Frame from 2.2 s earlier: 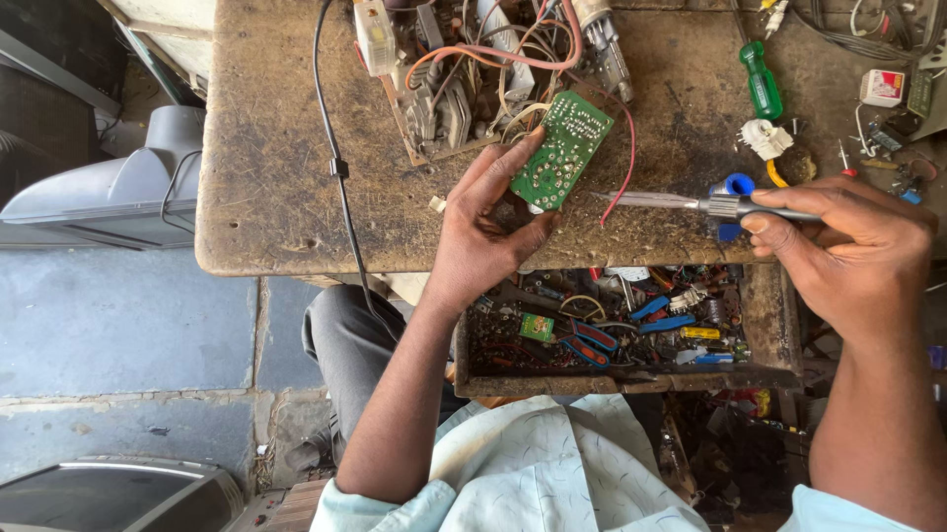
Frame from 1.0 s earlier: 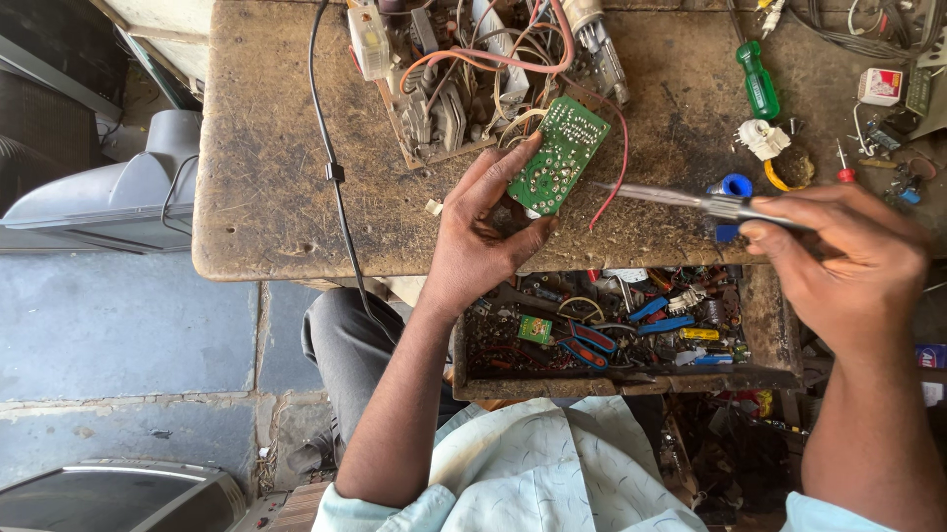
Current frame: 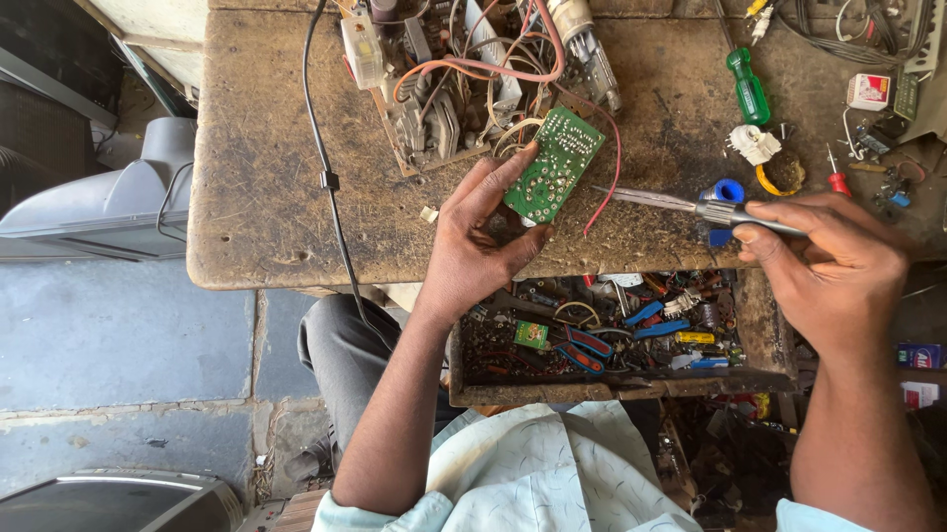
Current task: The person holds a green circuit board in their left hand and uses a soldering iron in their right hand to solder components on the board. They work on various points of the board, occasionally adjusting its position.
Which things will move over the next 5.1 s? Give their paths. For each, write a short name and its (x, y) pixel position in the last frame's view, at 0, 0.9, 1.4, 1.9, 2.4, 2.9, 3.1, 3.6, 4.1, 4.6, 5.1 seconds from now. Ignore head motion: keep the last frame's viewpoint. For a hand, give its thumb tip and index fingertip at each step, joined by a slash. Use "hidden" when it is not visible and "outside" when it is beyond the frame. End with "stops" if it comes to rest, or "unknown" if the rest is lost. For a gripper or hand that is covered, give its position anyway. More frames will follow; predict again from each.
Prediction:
soldering iron with black handle: (715, 213) (694, 212) (770, 225) (756, 246) (715, 242) (711, 246) (704, 255) (695, 263) (692, 264) (692, 269) (691, 276)
left hand: (552, 235)/(534, 144) (552, 238)/(535, 145) (551, 241)/(541, 154) (553, 245)/(547, 159) (556, 246)/(553, 161) (557, 245)/(554, 161) (563, 243)/(560, 148) (567, 235)/(568, 136) (559, 241)/(558, 150) stops
right hand: (752, 227)/(761, 204) (722, 224)/(730, 208) (811, 243)/(823, 232) (818, 247)/(804, 258) (767, 241)/(756, 252) (756, 247)/(749, 254) (741, 264)/(743, 259) (733, 280)/(740, 267) (726, 278)/(730, 264) (721, 288)/(730, 272) (723, 296)/(732, 285)

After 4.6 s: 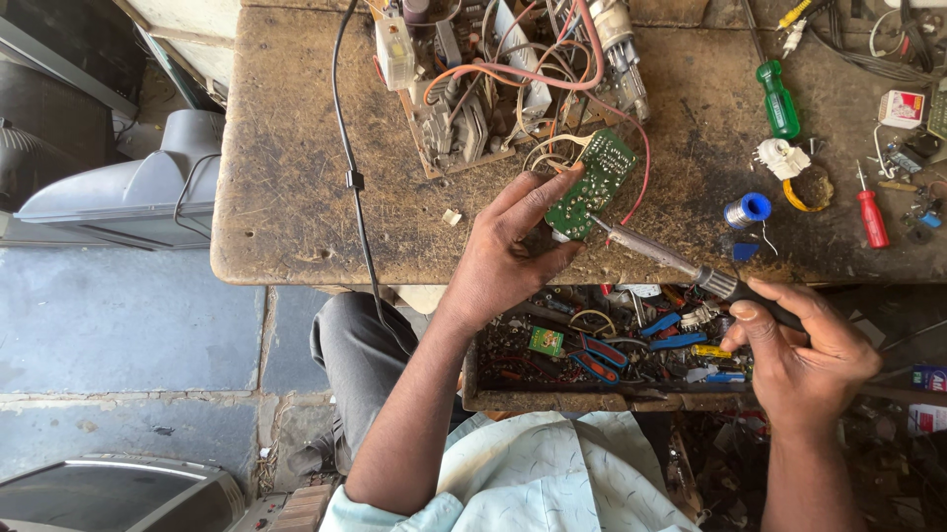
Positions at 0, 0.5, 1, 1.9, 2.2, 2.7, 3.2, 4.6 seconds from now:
green circuit board: (590, 185) (590, 187) (590, 189) (594, 189) (598, 193) (604, 197) (594, 191) (572, 168)
soldering iron with black handle: (713, 282) (711, 289) (708, 296) (712, 297) (713, 300) (710, 299) (765, 305) (681, 289)
left hand: (585, 249)/(587, 153) (582, 251)/(586, 159) (595, 247)/(598, 143) (576, 258)/(580, 171) (585, 261)/(583, 169) (597, 259)/(601, 163) (591, 256)/(582, 157) (555, 239)/(548, 146)
right hand: (742, 303)/(752, 287) (743, 311)/(753, 301) (744, 318)/(756, 307) (747, 316)/(757, 308) (750, 317)/(757, 310) (749, 323)/(757, 312) (806, 332)/(810, 322) (705, 306)/(728, 290)

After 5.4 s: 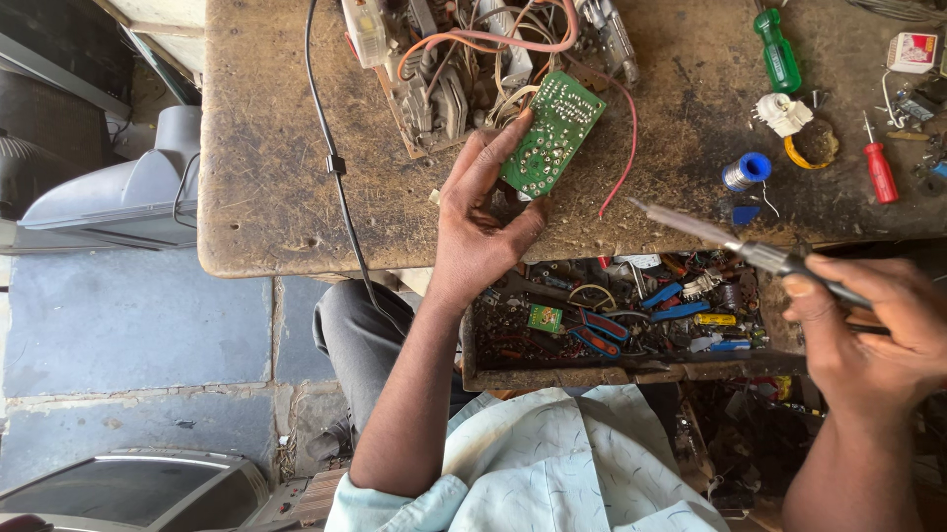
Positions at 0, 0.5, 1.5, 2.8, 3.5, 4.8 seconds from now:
soldering iron with black handle: (762, 257) (685, 259) (680, 247) (653, 229) (752, 217) (738, 251)
right hand: (806, 279)/(823, 269) (709, 271)/(732, 259) (699, 264)/(721, 251) (670, 247)/(689, 231) (783, 235)/(806, 224) (771, 263)/(795, 256)

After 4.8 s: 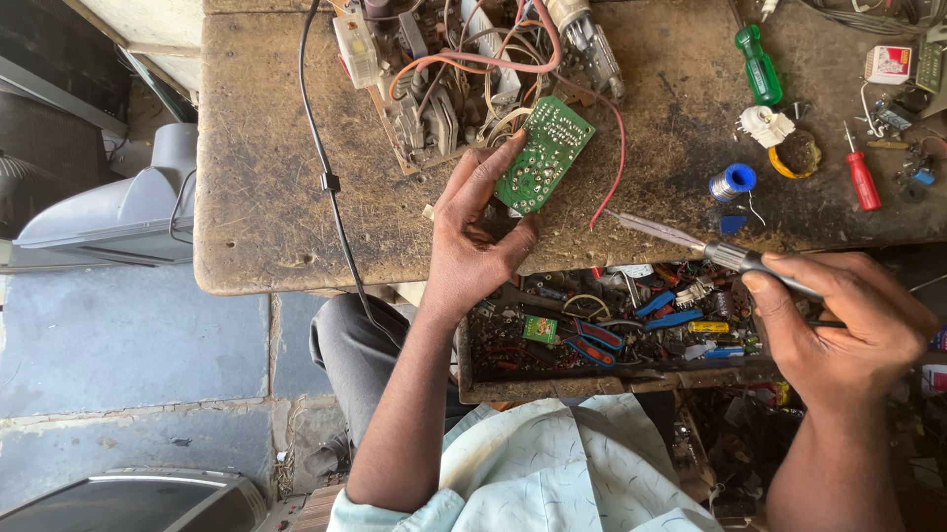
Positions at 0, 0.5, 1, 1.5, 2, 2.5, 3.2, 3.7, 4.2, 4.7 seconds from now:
green circuit board: (545, 155) (546, 159) (549, 159) (562, 172) (570, 176) (574, 181) (582, 180) stops
soldering iron with black handle: (724, 256) (713, 263) (705, 263) (767, 261) (740, 263) (700, 255) (702, 258) (702, 241) (706, 218) (710, 206)
left hand: (529, 224)/(522, 134) (529, 226)/(523, 137) (533, 229)/(525, 138) (552, 240)/(546, 152) (556, 246)/(557, 160) (581, 233)/(590, 135) (565, 243)/(569, 168) (565, 243)/(572, 166) stops
right hand: (756, 267)/(778, 260) (742, 278)/(766, 268) (732, 275)/(754, 263) (808, 282)/(822, 271) (797, 265)/(791, 265) (750, 253)/(740, 261) (746, 262)/(748, 257) (750, 236)/(740, 243) (747, 219)/(754, 214) (755, 200)/(761, 199)

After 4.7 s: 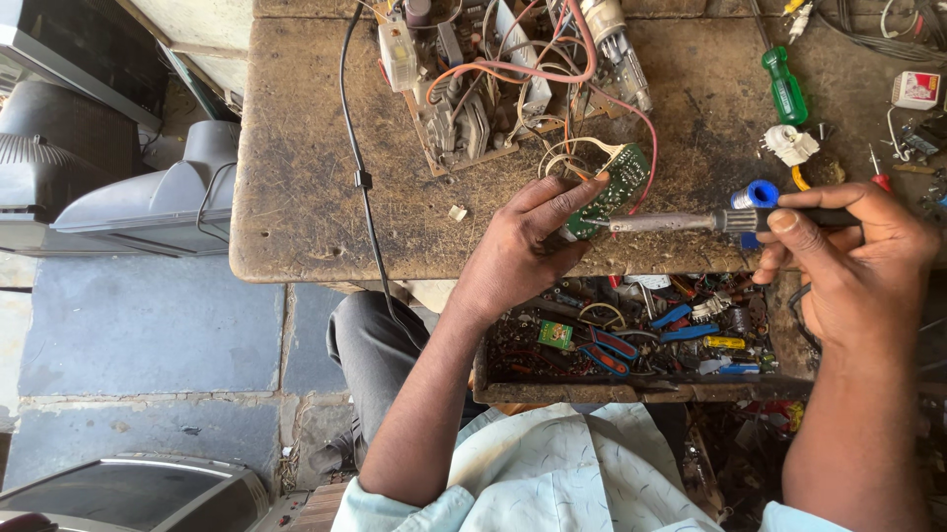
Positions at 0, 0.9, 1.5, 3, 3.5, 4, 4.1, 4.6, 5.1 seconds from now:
green circuit board: (610, 192) (610, 192) (610, 192) (572, 177) (595, 190) (604, 195) (597, 197) (575, 201) (577, 199)
soldering iron with black handle: (732, 220) (728, 237) (832, 277) (837, 294) (855, 295) (919, 327) (927, 331) (945, 358) outside
left hand: (591, 246)/(607, 175) (586, 245)/(605, 177) (593, 258)/(595, 175) (568, 239)/(547, 148) (579, 251)/(579, 170) (598, 248)/(602, 168) (600, 249)/(593, 158) (594, 237)/(577, 150) (609, 236)/(570, 154)
right hand: (777, 216)/(784, 215) (781, 239)/(783, 241) (885, 293)/(882, 305) (890, 322)/(901, 328) (909, 330)/(923, 326) outside outside outside outside

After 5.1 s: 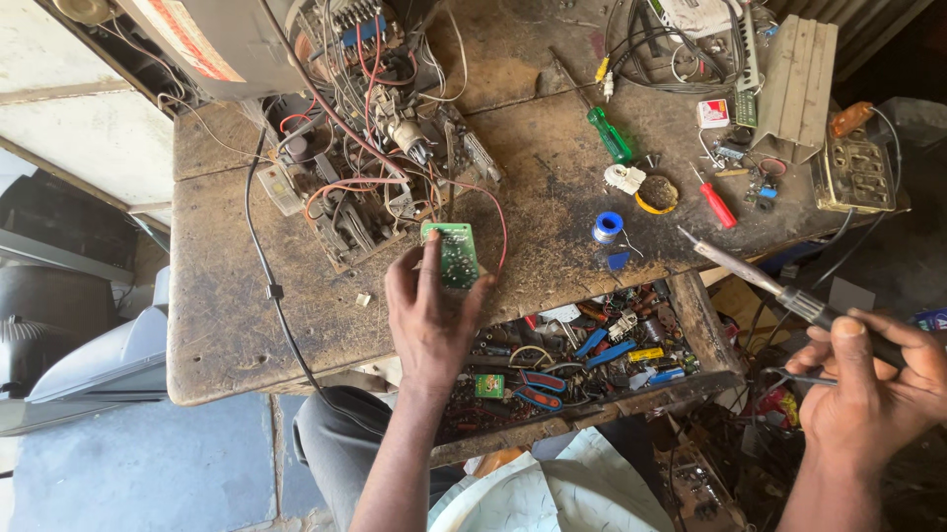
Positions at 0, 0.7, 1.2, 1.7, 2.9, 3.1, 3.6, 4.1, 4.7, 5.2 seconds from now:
green circuit board: (453, 256) (465, 246) (466, 243) (467, 243) (467, 247) (466, 247) (469, 248) stops
soldering iron with black handle: (799, 303) (648, 181) (633, 176) (631, 175) (567, 171) (575, 166) (617, 182) (575, 167) (569, 168) (673, 191)
left hand: (493, 278)/(431, 223) (477, 283)/(442, 220) (479, 280)/(438, 221) (477, 286)/(433, 227) (479, 287)/(440, 224) (480, 286)/(439, 226) (485, 287)/(440, 228) (484, 291)/(444, 230) stops
right hand: (845, 325)/(849, 330) (670, 189)/(679, 175) (653, 183)/(663, 171) (651, 181)/(663, 168) (584, 179)/(590, 163) (592, 175)/(599, 158) (644, 188)/(651, 173) (593, 174)/(602, 159) (583, 179)/(591, 160) (704, 191)/(705, 188)

